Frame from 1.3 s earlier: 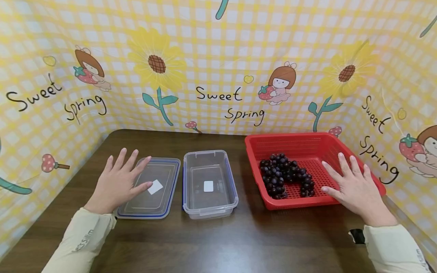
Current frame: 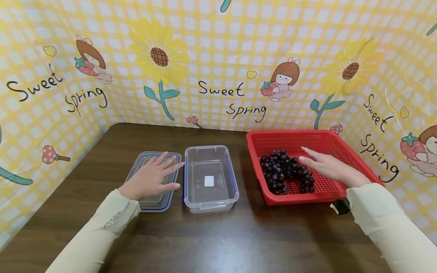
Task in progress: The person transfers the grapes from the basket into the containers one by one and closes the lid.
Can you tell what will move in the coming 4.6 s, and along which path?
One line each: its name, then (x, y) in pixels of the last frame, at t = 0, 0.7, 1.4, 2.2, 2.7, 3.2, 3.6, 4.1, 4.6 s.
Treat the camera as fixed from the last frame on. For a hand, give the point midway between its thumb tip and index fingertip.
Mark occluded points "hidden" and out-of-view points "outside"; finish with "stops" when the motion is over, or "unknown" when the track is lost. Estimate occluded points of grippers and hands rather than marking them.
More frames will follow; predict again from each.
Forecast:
left hand: (175, 174) (183, 175) (184, 178) unknown
right hand: (291, 153) (275, 161) (263, 167) (257, 167) (254, 169) (256, 170) (256, 170) (254, 170) (254, 165)

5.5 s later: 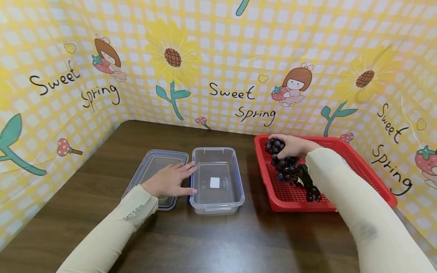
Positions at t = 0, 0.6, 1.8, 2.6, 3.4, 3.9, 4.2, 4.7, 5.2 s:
bunch of dark grapes: (281, 160) (255, 149) (216, 169) (207, 182) stops
right hand: (264, 147) (239, 137) (204, 155) (197, 171) (194, 173) (194, 170) (200, 164) (228, 154) (260, 155)

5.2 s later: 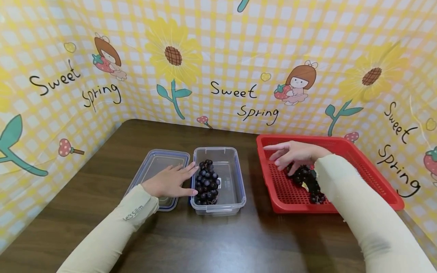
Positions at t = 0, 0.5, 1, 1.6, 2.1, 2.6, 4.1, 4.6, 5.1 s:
bunch of dark grapes: (306, 178) (306, 178) (306, 178) (305, 177) (303, 177) (303, 179) (301, 163) hidden hidden
right hand: (262, 155) (294, 155) (299, 155) (288, 164) (289, 170) (287, 171) (286, 155) unknown

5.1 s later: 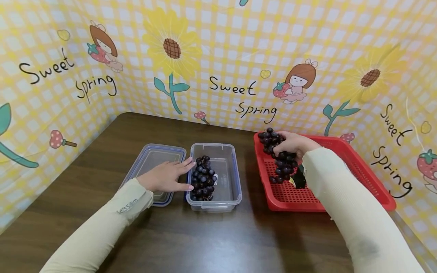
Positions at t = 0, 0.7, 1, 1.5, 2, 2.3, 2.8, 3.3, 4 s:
bunch of dark grapes: hidden (235, 147) (230, 154) (228, 159) (227, 166) (225, 169) (220, 175) (220, 177) (220, 180)

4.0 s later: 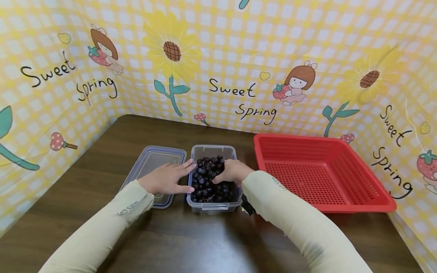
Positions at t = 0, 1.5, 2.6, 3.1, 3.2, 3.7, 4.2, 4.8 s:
clear plastic lid with blue rim: (155, 176) (155, 176) (154, 176) (153, 170) (154, 167) (165, 158) (182, 157) (204, 159)
left hand: (188, 176) (114, 177) (115, 192) (114, 182) (114, 178) (125, 169) (143, 169) (164, 161)
right hand: (211, 176) (155, 191) (161, 202) (166, 197) (167, 195) (177, 189) (199, 178) (227, 161)

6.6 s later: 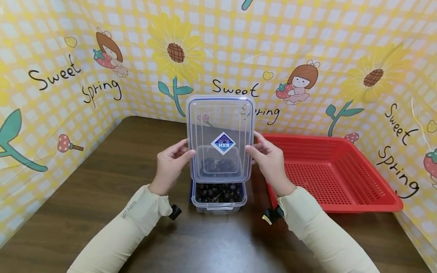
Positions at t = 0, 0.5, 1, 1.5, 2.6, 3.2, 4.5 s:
clear plastic lid with blue rim: (221, 140) (219, 151) (219, 155) (220, 158) (218, 162) (218, 164) (218, 169)
left hand: (186, 145) (188, 150) (189, 154) (189, 156) (189, 161) (189, 163) (192, 166)
right hand: (241, 138) (237, 144) (235, 151) (235, 153) (231, 159) (233, 157) (233, 166)

